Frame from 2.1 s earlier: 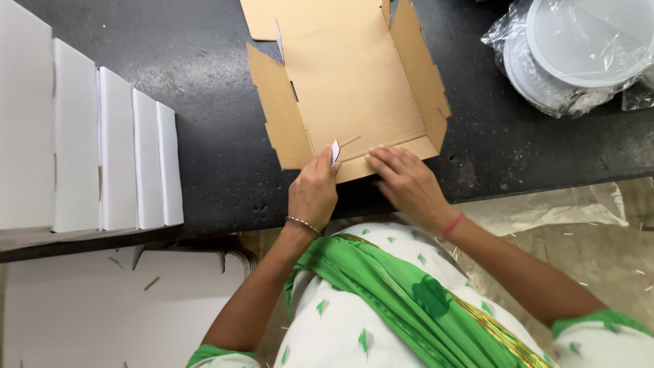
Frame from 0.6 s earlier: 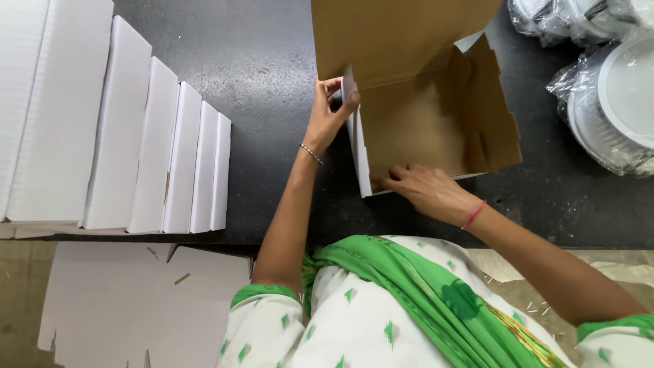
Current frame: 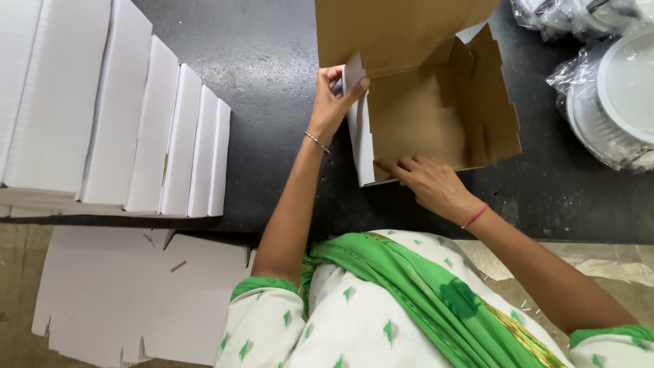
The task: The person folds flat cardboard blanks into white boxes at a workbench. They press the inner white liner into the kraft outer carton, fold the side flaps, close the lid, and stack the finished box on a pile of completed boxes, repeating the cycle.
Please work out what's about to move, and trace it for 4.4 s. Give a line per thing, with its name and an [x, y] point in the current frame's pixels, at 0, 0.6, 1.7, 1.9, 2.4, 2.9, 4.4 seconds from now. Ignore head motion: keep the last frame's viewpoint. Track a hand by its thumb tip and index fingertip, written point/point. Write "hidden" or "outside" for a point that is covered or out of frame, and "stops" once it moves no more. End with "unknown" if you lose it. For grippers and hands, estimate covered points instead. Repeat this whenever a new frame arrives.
white cardboard box with kraft interior: [422, 109] [420, 114] [418, 87] [417, 96] [402, 108] [391, 105] [387, 89]
left hand: [365, 82]/[345, 70] [378, 91]/[334, 64] [402, 151]/[392, 143] [396, 155]/[390, 146] [379, 176]/[384, 168] [397, 202]/[373, 159] [381, 137]/[368, 109]
right hand: [414, 181]/[380, 161] [402, 187]/[397, 172] [414, 158]/[430, 151] [407, 166]/[422, 158] [501, 140]/[483, 120] [459, 173]/[449, 132] [433, 115]/[403, 97]

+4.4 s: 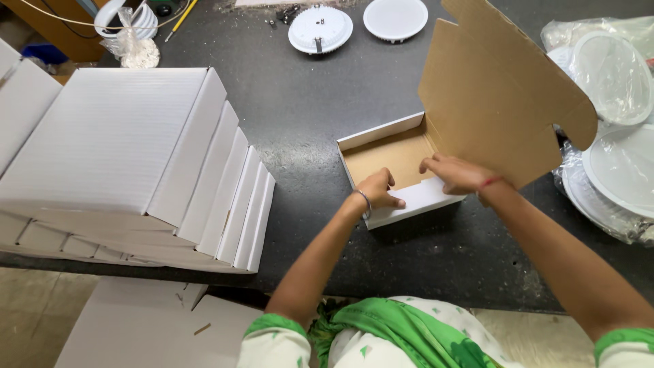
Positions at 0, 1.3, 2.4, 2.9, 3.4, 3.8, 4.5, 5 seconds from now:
white cardboard box with kraft interior: [405, 164] [388, 187] [417, 186] [410, 178] [410, 178] [410, 178] [415, 183] [412, 204]
round white light fixture in plastic wrap: [609, 78] [609, 78] [614, 82] [618, 115] [412, 194] [409, 195] [409, 195] hidden
left hand: [401, 203]/[389, 180] [460, 241]/[440, 202] [460, 249]/[465, 229] [356, 202]/[355, 190] [349, 193]/[350, 184] [343, 150]/[311, 127] [364, 177]/[361, 149] [382, 251]/[374, 208]
right hand: [446, 184]/[419, 169] [468, 184]/[470, 162] [575, 86]/[599, 73] [643, 121]/[650, 103] [437, 190]/[448, 177] [474, 127]/[497, 103] [471, 166]/[466, 138] [469, 244]/[454, 197]

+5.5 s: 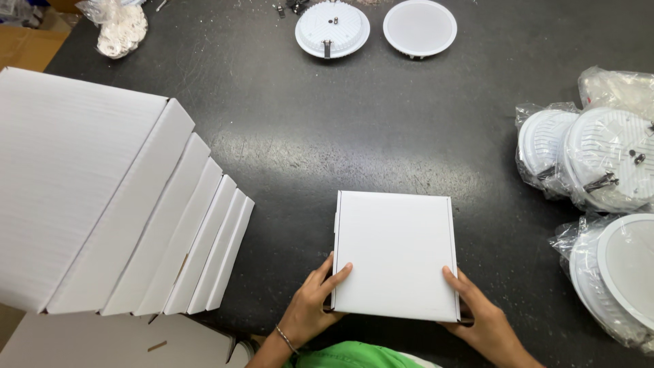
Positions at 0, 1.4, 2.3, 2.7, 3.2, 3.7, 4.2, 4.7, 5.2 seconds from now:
white cardboard box with kraft interior: [394, 256] [410, 244] [433, 205] [437, 210] [437, 207] [444, 200] [436, 214] [435, 216] [446, 261]
left hand: [349, 315]/[352, 264] [350, 290]/[354, 263] [365, 141]/[361, 138] [373, 123]/[373, 122] [378, 125]/[376, 118] [374, 180]/[374, 154] [361, 182]/[364, 153] [337, 201]/[361, 154] [330, 274]/[354, 234]
right hand: [443, 324]/[442, 266] [454, 324]/[453, 292] [543, 164]/[539, 155] [539, 156]/[538, 141] [542, 165]/[542, 151] [507, 193]/[522, 185] [477, 253]/[482, 243] [462, 254]/[466, 250] [522, 272]/[467, 256]

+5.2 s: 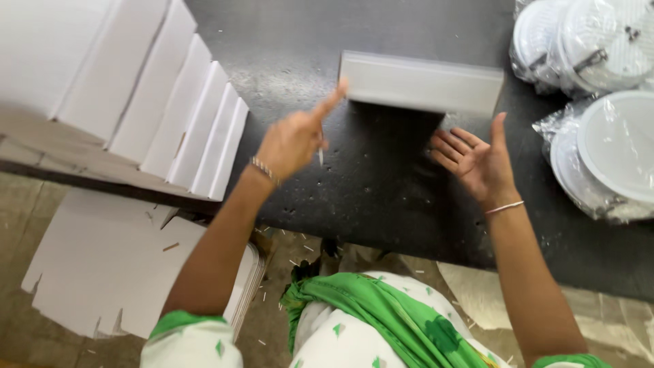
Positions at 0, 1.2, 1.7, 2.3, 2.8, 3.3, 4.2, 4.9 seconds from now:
white cardboard box with kraft interior: [421, 86] [75, 30] [80, 18] [13, 55] stops
left hand: [321, 137]/[340, 87] [113, 110]/outside [65, 117]/outside [31, 132]/outside [74, 178]/[50, 165] [85, 190]/[65, 176] [353, 207]/[357, 202] [487, 327]/[493, 315]
right hand: [497, 118]/[450, 123] outside outside outside [199, 41]/[193, 53] [205, 36]/[189, 50] [390, 268]/[386, 265] [512, 291]/[506, 283]

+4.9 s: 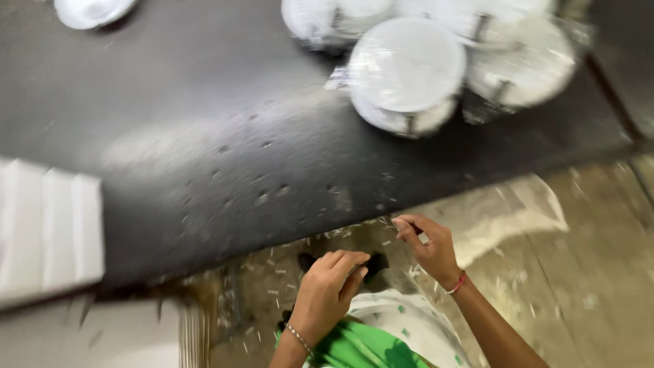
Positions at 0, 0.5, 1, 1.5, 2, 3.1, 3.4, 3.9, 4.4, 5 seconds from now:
bundle of flat cardboard box blanks: [92, 337] [92, 337] [92, 337] [113, 349] [131, 347] [132, 354] [133, 353] [140, 347] [108, 356] outside
left hand: [363, 272]/[362, 259] [323, 289]/[309, 272] outside outside outside outside outside outside outside outside
right hand: [399, 226]/[395, 221] [355, 191]/[356, 190] [315, 207]/[318, 208] [153, 366]/[138, 341] [99, 364]/[70, 344] [150, 309]/[160, 288] [150, 307]/[167, 288] [143, 293]/[165, 279] [130, 293]/[150, 292] [180, 331]/[191, 337]

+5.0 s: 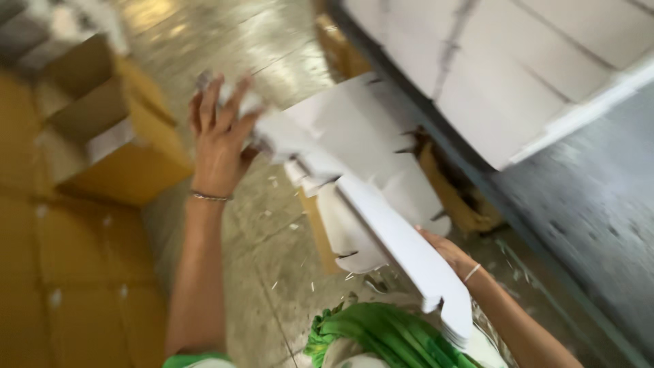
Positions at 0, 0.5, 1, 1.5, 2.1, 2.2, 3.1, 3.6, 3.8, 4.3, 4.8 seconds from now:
bundle of flat cardboard box blanks: [342, 189] [433, 245] outside outside outside outside outside outside outside outside outside
left hand: [257, 148]/[252, 116] [319, 153]/[320, 134] [602, 232]/[575, 208] [564, 218]/[563, 222] [463, 252]/[462, 240] [472, 243]/[470, 227] [564, 214]/[556, 215] [544, 207]/[541, 212] [521, 201]/[522, 203] [530, 186]/[527, 190] [494, 245]/[484, 223]
right hand: [416, 232]/[404, 239] [492, 314]/[477, 299] outside outside outside outside outside outside outside outside outside

